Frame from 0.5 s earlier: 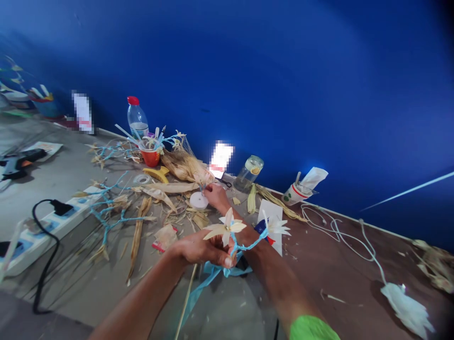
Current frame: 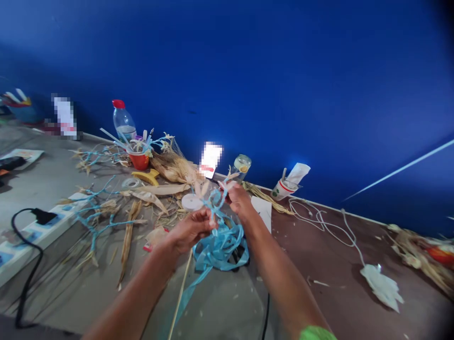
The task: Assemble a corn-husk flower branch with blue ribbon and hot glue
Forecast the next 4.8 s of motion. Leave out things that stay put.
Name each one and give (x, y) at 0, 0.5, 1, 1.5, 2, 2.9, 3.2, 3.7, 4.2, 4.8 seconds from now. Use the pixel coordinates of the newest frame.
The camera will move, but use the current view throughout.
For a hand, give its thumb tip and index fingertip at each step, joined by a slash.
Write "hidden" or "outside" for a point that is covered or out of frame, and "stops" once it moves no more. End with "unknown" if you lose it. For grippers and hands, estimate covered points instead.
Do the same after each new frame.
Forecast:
blue hot glue gun: (254, 222) (254, 222) (254, 222) (254, 222) (254, 222) (254, 222) (254, 225) (254, 230) (271, 227) (248, 246)
single corn-husk flower: hidden (236, 203) (232, 204) (231, 203) (232, 204) (223, 194) hidden hidden hidden hidden
right hand: (220, 183)/(222, 187) (226, 218)/(231, 219) (218, 218)/(222, 221) (218, 218)/(222, 222) (219, 216)/(224, 220) (218, 208)/(221, 208) (231, 209)/(231, 207) (256, 246)/(258, 230) (272, 238)/(271, 229) (238, 257)/(235, 247)

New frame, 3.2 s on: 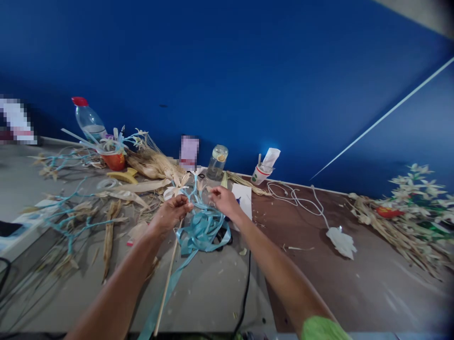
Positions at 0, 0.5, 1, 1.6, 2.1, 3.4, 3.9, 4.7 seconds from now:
blue hot glue gun: (235, 213) (234, 214) (248, 208) (225, 225) (222, 227) (218, 237) stops
right hand: (212, 197)/(211, 195) (237, 228)/(239, 213) (250, 218)/(249, 210) (216, 236)/(215, 229) (213, 236)/(216, 233) (211, 248)/(216, 243) stops

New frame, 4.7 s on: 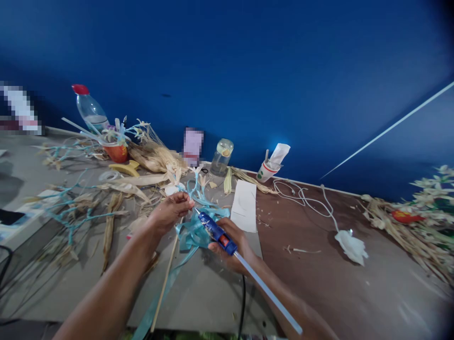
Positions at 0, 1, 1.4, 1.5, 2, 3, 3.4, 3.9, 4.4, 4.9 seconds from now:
blue hot glue gun: (218, 233) (218, 237) (241, 218) (245, 215) (242, 219) stops
single corn-husk flower: hidden hidden hidden hidden hidden (224, 175) (223, 182) (211, 191) stops
right hand: (210, 246)/(217, 241) (211, 247)/(217, 243) (237, 229)/(243, 222) (242, 225)/(248, 219) (243, 209)/(240, 206) (221, 190)/(225, 190) (214, 198)/(218, 198) (199, 206)/(204, 206) stops

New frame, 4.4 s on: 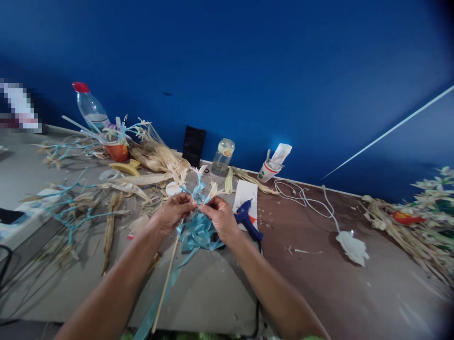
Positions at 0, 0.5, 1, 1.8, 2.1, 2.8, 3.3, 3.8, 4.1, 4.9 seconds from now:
single corn-husk flower: (212, 192) (213, 191) (214, 191) (209, 187) (208, 190) (206, 184) (206, 183) (204, 182) (203, 183) (206, 186)
left hand: (200, 203)/(192, 204) (202, 203)/(194, 204) (202, 200)/(195, 205) (189, 196)/(184, 199) (190, 197)/(185, 200) (190, 193)/(184, 197) (190, 192)/(184, 198) (188, 190)/(182, 196) (189, 192)/(182, 197) (192, 193)/(185, 200)
right hand: (199, 207)/(205, 207) (200, 206)/(206, 208) (198, 205)/(203, 207) (200, 217)/(199, 218) (216, 208)/(215, 211) (192, 211)/(191, 204) (210, 202)/(198, 196) (214, 201)/(209, 201) (217, 210)/(210, 214) (208, 189)/(207, 191)

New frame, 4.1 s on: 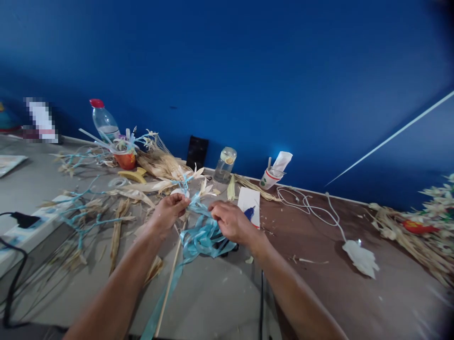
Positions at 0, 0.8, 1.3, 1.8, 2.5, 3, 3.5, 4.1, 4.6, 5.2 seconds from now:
single corn-husk flower: (206, 190) (209, 193) (212, 195) (204, 194) (221, 203) (224, 194) (218, 197) (208, 190) (205, 188) (198, 184)
left hand: (193, 198)/(186, 204) (196, 200)/(189, 207) (197, 201)/(189, 206) (188, 200)/(183, 204) (202, 213)/(197, 216) (203, 211)/(196, 214) (198, 207)/(193, 209) (185, 194)/(180, 198) (186, 194)/(180, 198) (182, 191)/(177, 197)
right hand: (219, 217)/(213, 221) (211, 195)/(210, 198) (203, 197)/(200, 200) (202, 218)/(207, 226) (218, 198)/(221, 203) (228, 198)/(231, 202) (215, 205)/(216, 204) (191, 225)/(197, 228) (211, 202)/(212, 186) (259, 231)/(243, 217)

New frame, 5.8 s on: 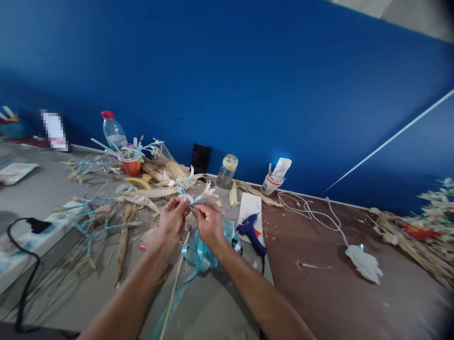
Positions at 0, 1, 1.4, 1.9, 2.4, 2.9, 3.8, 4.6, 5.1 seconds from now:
single corn-husk flower: (208, 190) (211, 194) (216, 188) (218, 188) (216, 186) (216, 189) (197, 177) (213, 186) (194, 227)
left hand: (192, 199)/(187, 204) (197, 200)/(192, 204) (202, 206)/(201, 200) (201, 205)/(200, 205) (197, 203)/(194, 209) (198, 202)/(193, 209) (182, 195)/(181, 202) (200, 201)/(196, 206) (207, 204)/(202, 205)
right hand: (195, 208)/(191, 213) (200, 210)/(194, 210) (206, 206)/(200, 208) (203, 206)/(201, 212) (205, 206)/(202, 209) (204, 211)/(200, 214) (208, 248)/(214, 263) (204, 209)/(200, 204) (207, 204)/(206, 208)

